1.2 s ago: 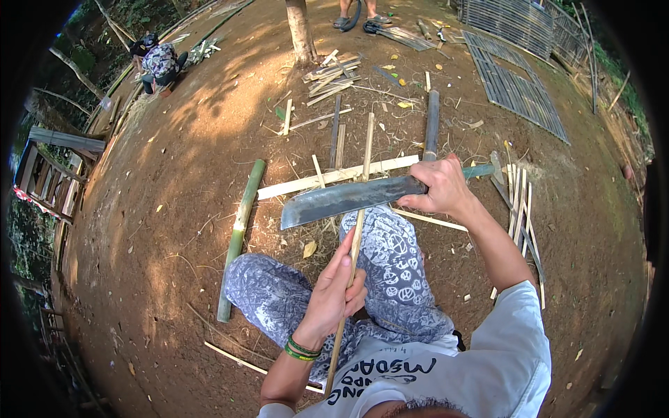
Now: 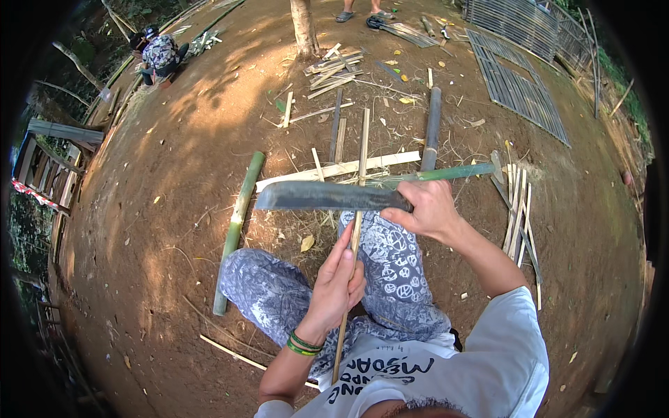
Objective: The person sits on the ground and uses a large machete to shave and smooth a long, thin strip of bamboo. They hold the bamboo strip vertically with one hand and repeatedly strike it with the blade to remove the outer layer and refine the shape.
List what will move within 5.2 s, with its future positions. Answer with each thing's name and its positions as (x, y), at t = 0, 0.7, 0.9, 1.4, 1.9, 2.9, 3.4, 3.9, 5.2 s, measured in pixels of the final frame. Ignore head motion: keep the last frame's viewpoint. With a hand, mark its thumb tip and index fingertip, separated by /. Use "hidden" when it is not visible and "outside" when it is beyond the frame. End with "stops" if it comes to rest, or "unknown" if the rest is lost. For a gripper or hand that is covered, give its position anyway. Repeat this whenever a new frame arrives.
large machete: (340, 196) (345, 212) (399, 97) (330, 228) (332, 223) (343, 211) (347, 196) (349, 191) (352, 185)
long thin bamboo strip: (354, 242) (353, 248) (359, 256) (354, 242) (352, 243) (353, 252) (348, 254) stops
left hand: (349, 253)/(352, 227) (347, 265)/(349, 238) (340, 277)/(352, 253) (346, 245)/(365, 234) (348, 249)/(354, 227) (347, 265)/(346, 239) (348, 275)/(349, 248) (333, 259)/(351, 239) (332, 267)/(353, 245)
right hand: (381, 223)/(407, 204) (384, 216)/(412, 201) (422, 128)/(434, 147) (371, 242)/(400, 221) (374, 233)/(404, 214) (382, 215)/(410, 196) (387, 196)/(412, 185) (389, 209)/(411, 201) (393, 206)/(414, 200)

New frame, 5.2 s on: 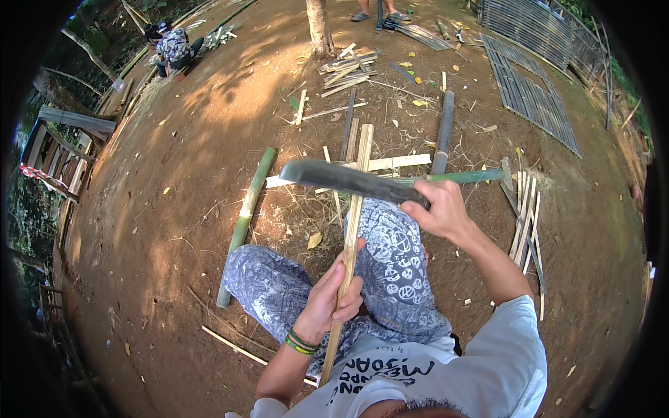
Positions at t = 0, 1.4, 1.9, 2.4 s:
large machete: (361, 184) (345, 213) (374, 153) (438, 163)
long thin bamboo strip: (350, 249) (350, 249) (352, 263) (301, 242)
left hand: (337, 265)/(358, 244) (337, 269)/(356, 248) (337, 280)/(358, 262) (289, 277)/(314, 253)
right hand: (400, 207)/(422, 203) (390, 211)/(417, 199) (403, 187)/(429, 182) (448, 186)/(457, 200)

